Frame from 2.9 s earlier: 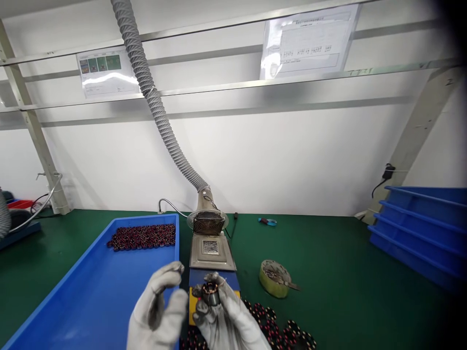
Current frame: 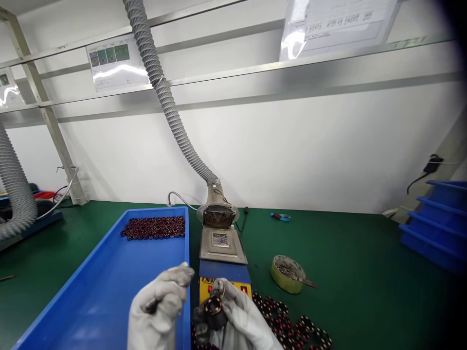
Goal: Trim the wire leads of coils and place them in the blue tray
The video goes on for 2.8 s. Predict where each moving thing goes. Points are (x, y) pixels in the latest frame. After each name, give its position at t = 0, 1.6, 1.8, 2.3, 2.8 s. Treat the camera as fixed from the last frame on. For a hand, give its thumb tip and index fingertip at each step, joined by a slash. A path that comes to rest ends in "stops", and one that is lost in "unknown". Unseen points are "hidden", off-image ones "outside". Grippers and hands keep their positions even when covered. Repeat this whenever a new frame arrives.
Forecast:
black ring coil with copper windings: (215, 311) hidden hidden (209, 305) (211, 302)
left hand: (177, 292)/(184, 298) (187, 290)/(181, 288) (185, 288)/(179, 270) (200, 290)/(189, 265) (212, 296)/(200, 263)

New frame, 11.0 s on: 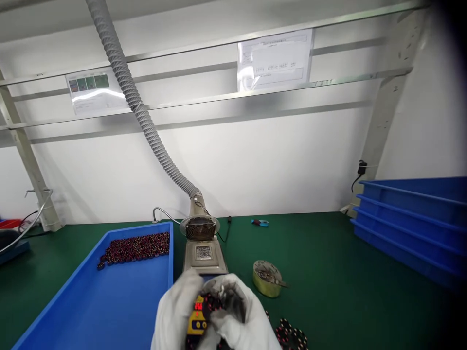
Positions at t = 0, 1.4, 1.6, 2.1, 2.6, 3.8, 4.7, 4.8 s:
black ring coil with red windings: (212, 306) (199, 299) (196, 308) (194, 304) (188, 305) (193, 301) (192, 314) (190, 316)
left hand: (199, 317)/(203, 287) (194, 310)/(193, 291) (195, 328)/(195, 294) (168, 291)/(170, 282) (179, 301)/(177, 288) (195, 331)/(188, 287) (176, 320)/(183, 317) (170, 314)/(174, 313)
right hand: (206, 309)/(210, 296) (194, 301)/(196, 284) (194, 314)/(196, 296) (198, 297)/(191, 289) (191, 303)/(188, 292) (203, 291)/(201, 285) (198, 291)/(200, 289) (198, 292)/(200, 291)

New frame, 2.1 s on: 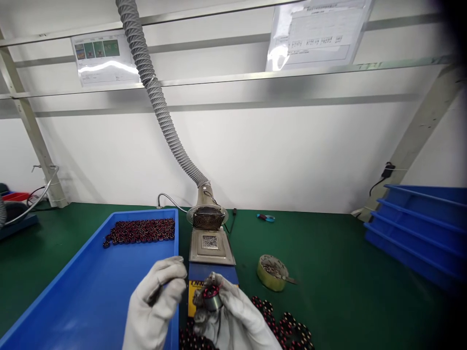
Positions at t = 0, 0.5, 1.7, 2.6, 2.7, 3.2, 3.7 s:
black ring coil with red windings: (212, 297) (204, 297) (211, 293) (209, 306) (207, 308) (205, 299) (199, 307)
left hand: (183, 281)/(185, 272) (199, 294)/(194, 279) (217, 328)/(207, 280) (194, 312)/(203, 310) (188, 306)/(193, 305) (182, 300)/(184, 300) (186, 281)/(188, 280)
right hand: (216, 290)/(207, 280) (209, 295)/(203, 282) (219, 283)/(218, 276) (213, 282)/(214, 280) (213, 283)/(214, 281) (209, 299)/(217, 287) (207, 317)/(203, 321)

